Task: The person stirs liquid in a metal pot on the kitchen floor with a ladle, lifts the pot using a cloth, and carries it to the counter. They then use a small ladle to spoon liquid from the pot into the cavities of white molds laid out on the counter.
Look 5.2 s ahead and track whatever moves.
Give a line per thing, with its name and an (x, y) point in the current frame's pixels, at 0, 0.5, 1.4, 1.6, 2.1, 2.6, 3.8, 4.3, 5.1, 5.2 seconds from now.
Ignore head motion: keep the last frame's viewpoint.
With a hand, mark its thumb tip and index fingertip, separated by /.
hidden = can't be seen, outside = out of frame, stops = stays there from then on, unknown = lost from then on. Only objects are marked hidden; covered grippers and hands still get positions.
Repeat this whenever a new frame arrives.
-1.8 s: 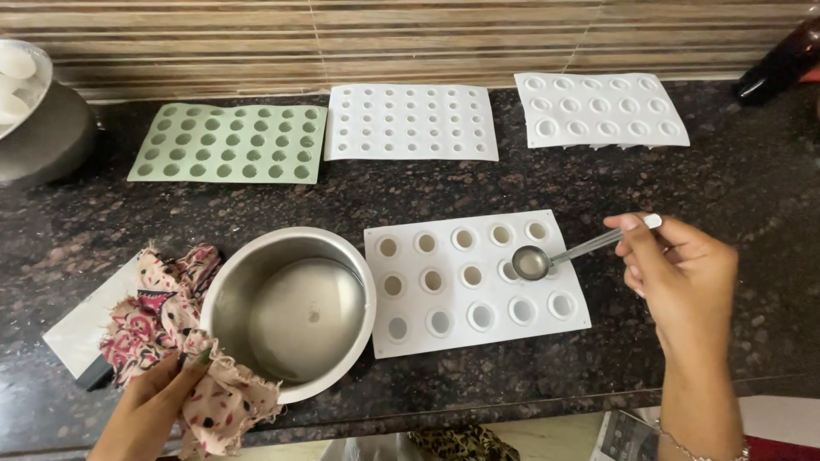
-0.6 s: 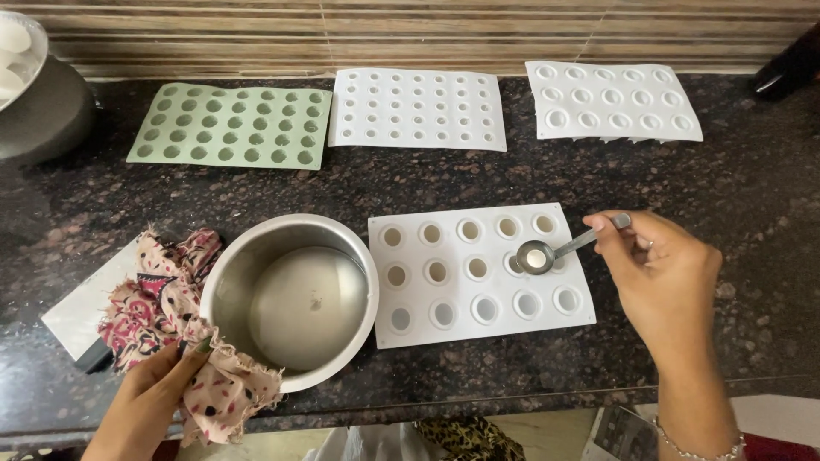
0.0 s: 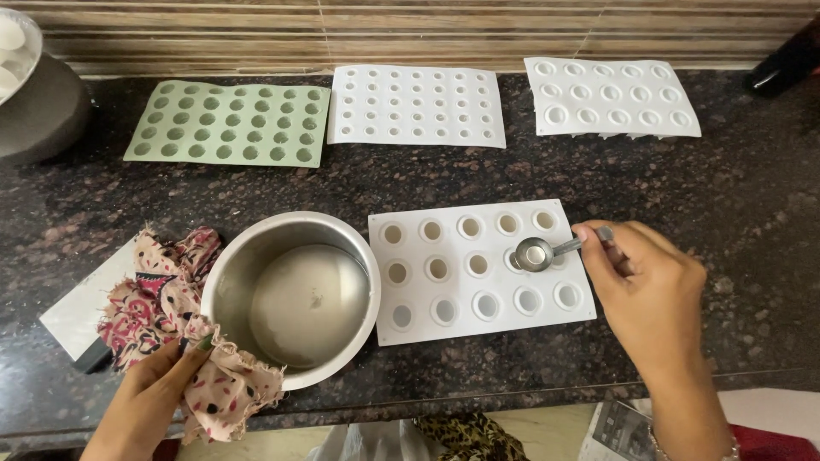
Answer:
small metal ladle: (560, 248) (554, 253) (542, 261) (541, 267) (534, 279) (556, 254) (299, 327) (325, 296) (359, 286) (362, 282)
steel pot of liquid: (292, 300) (295, 301) (296, 302) (296, 302) (295, 301) (304, 299) (302, 304) (309, 302) stops
left hand: (194, 348)/(213, 344) (194, 348)/(213, 346) (196, 347)/(217, 350) (199, 348)/(219, 349) (200, 348)/(222, 349) (203, 353)/(215, 346) (212, 349)/(228, 339) (224, 349)/(229, 339) (219, 341)/(229, 338) (219, 341)/(229, 336)
right hand: (583, 235)/(585, 226) (570, 249)/(576, 246) (549, 285)/(551, 271) (538, 311)/(539, 297) (517, 354)/(513, 338) (605, 256)/(604, 248) (314, 305)/(319, 299) (355, 258)/(351, 258) (394, 240)/(388, 240) (394, 234)/(391, 234)

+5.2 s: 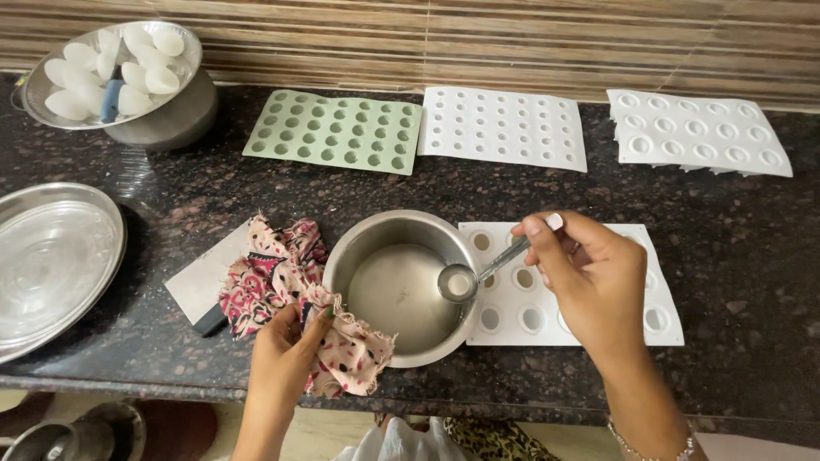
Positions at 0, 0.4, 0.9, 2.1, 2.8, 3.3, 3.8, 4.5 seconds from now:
small metal ladle: (488, 269) (516, 261) (634, 262) (732, 273) (728, 267) (721, 267) (708, 268) (685, 282)
steel pot of liquid: (402, 288) (400, 285) (388, 287) (362, 291) (364, 292) (367, 292) stops
pink patterned cloth: (300, 297) (302, 296) (293, 291) (279, 295) stops
left hand: (324, 315)/(329, 313) (322, 312)/(325, 310) (309, 310)/(309, 315) (284, 315)/(285, 322) (285, 317)/(287, 320) (288, 317)/(289, 321) (291, 316)/(294, 317) (290, 319)/(294, 317)
right hand: (529, 226)/(519, 228) (557, 209)/(546, 214) (721, 222)/(695, 230) (791, 246)/(778, 248) (765, 242)/(770, 248) (746, 250)/(752, 248) (728, 262)/(733, 260) (671, 321)/(668, 317)

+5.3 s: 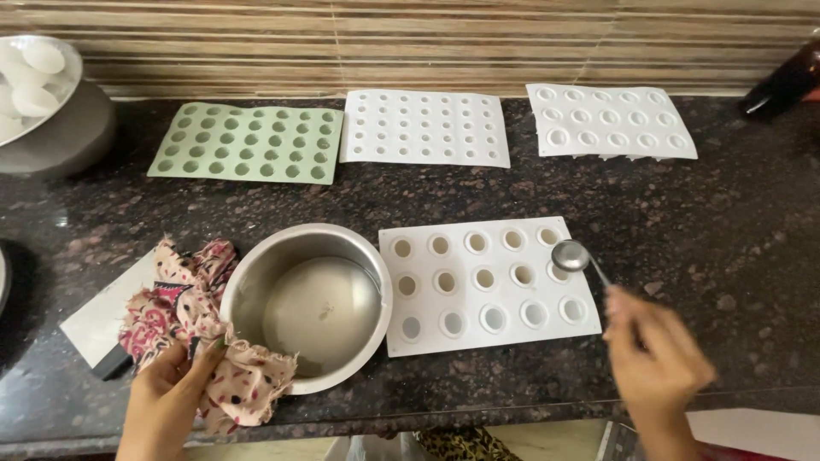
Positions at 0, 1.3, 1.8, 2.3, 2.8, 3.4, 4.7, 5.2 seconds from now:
small metal ladle: (592, 265) (309, 323) (325, 303) (374, 285) (436, 276) (611, 263) (605, 266) (602, 268)
left hand: (209, 350)/(215, 347) (217, 346)/(229, 338) (219, 345)/(229, 340) (215, 342)/(228, 336) (221, 341)/(231, 339) (210, 346)/(217, 345) (199, 349)/(206, 348) (200, 350)/(208, 348)
right hand: (612, 302)/(609, 297) (322, 303)/(325, 301) (356, 273)/(352, 274) (413, 238)/(408, 246) (488, 228)/(479, 235) (673, 230)/(662, 237) (641, 227)/(641, 234) (634, 226)/(639, 233)

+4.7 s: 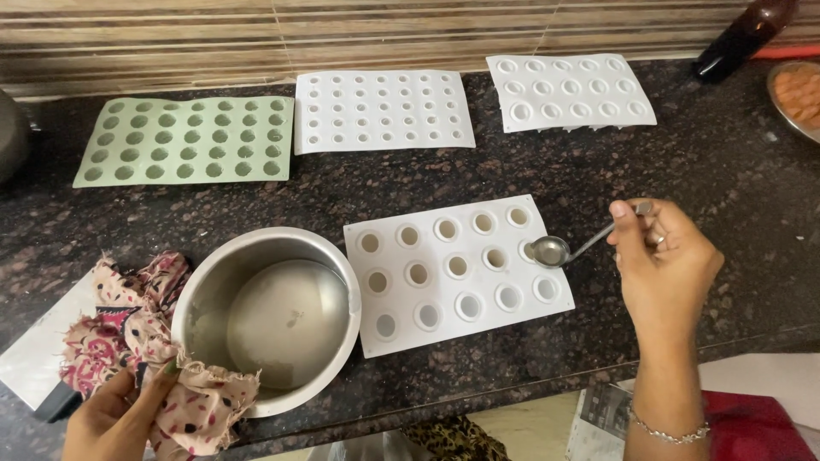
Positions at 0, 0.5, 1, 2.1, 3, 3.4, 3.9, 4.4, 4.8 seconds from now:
small metal ladle: (583, 247) (579, 249) (586, 247) (582, 257) (563, 249) (346, 310) (284, 353) (316, 329) (365, 315)
steel pot of liquid: (266, 321) (268, 322) (269, 323) (272, 320) (279, 319) (286, 316) stops
pink patterned cloth: (152, 346) (154, 347) (155, 348) (159, 350) (161, 358) stops
left hand: (160, 374)/(168, 371) (160, 375)/(170, 370) (162, 377)/(171, 372) (168, 378)/(178, 373) (175, 378)/(183, 373) (185, 377)/(193, 368) (198, 379)/(207, 366) (195, 376)/(209, 366) (192, 374)/(205, 366)
right hand: (617, 205)/(616, 212) (609, 205)/(614, 211) (635, 205)/(632, 211) (608, 216)/(609, 217) (640, 240)/(623, 242) (410, 292)/(398, 287) (295, 339)/(299, 330) (350, 304)/(345, 296) (413, 276)/(405, 275)

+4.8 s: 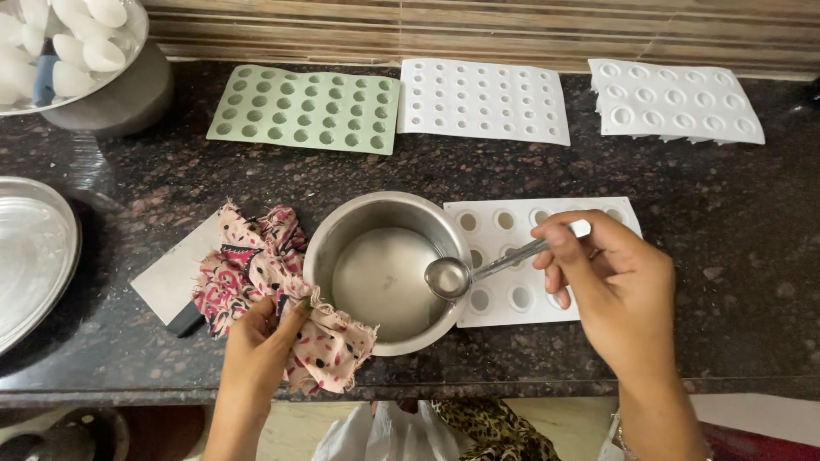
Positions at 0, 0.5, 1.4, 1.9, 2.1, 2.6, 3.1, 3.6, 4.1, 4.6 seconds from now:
small metal ladle: (492, 266) (540, 268) (538, 283) (523, 288) (519, 290) (509, 294) (495, 293) (484, 295) (465, 289) (435, 291)
steel pot of liquid: (387, 273) (380, 270) (355, 274) (357, 272) (357, 273) (357, 273) (359, 271) (360, 271) stops
pink patterned cloth: (277, 289) (274, 287) (259, 294) (261, 291) (262, 292) stops
left hand: (301, 307)/(308, 303) (292, 304)/(295, 306) (266, 313)/(271, 304) (267, 311)/(273, 303) (267, 311)/(274, 302) (268, 311)/(274, 304) (269, 312)/(275, 308) (271, 312)/(277, 303) (274, 314)/(279, 304) (279, 315)/(285, 309)
right hand: (551, 233)/(536, 234) (611, 235)/(592, 239) (573, 266)/(566, 259) (541, 288)/(542, 274) (536, 291)/(539, 278) (518, 297)/(523, 281) (498, 301)/(508, 283) (475, 309)/(486, 290) (455, 315)/(469, 291) (431, 318)/(446, 294)

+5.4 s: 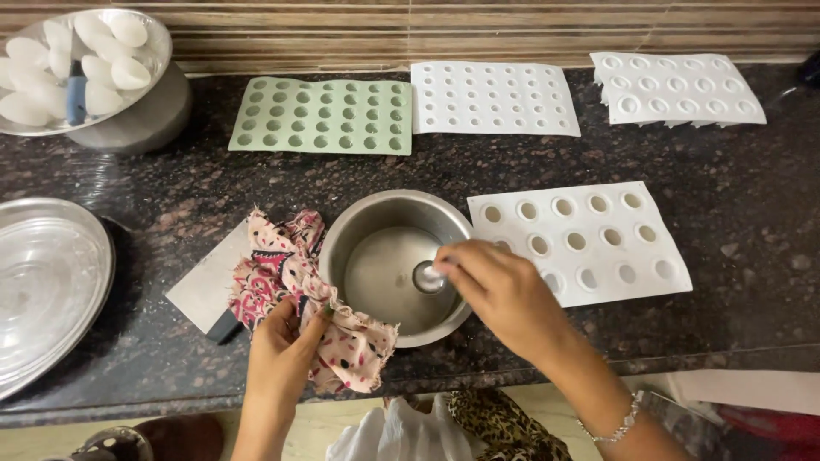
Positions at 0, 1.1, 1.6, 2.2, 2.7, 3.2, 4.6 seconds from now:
small metal ladle: (430, 275) (507, 254) (560, 252) (575, 269) (563, 271) (555, 271) (539, 276)
left hand: (320, 311)/(324, 302) (327, 302)/(329, 296) (321, 297)/(322, 291) (316, 292)/(318, 290) (317, 291)/(320, 288) (319, 291)/(322, 289) (326, 292)/(328, 284)
right hand: (447, 268)/(443, 260) (546, 216)/(536, 217) (619, 217)/(604, 219) (613, 249)/(604, 244) (584, 257)/(585, 245) (566, 263)/(571, 250) (535, 274)/(546, 257)

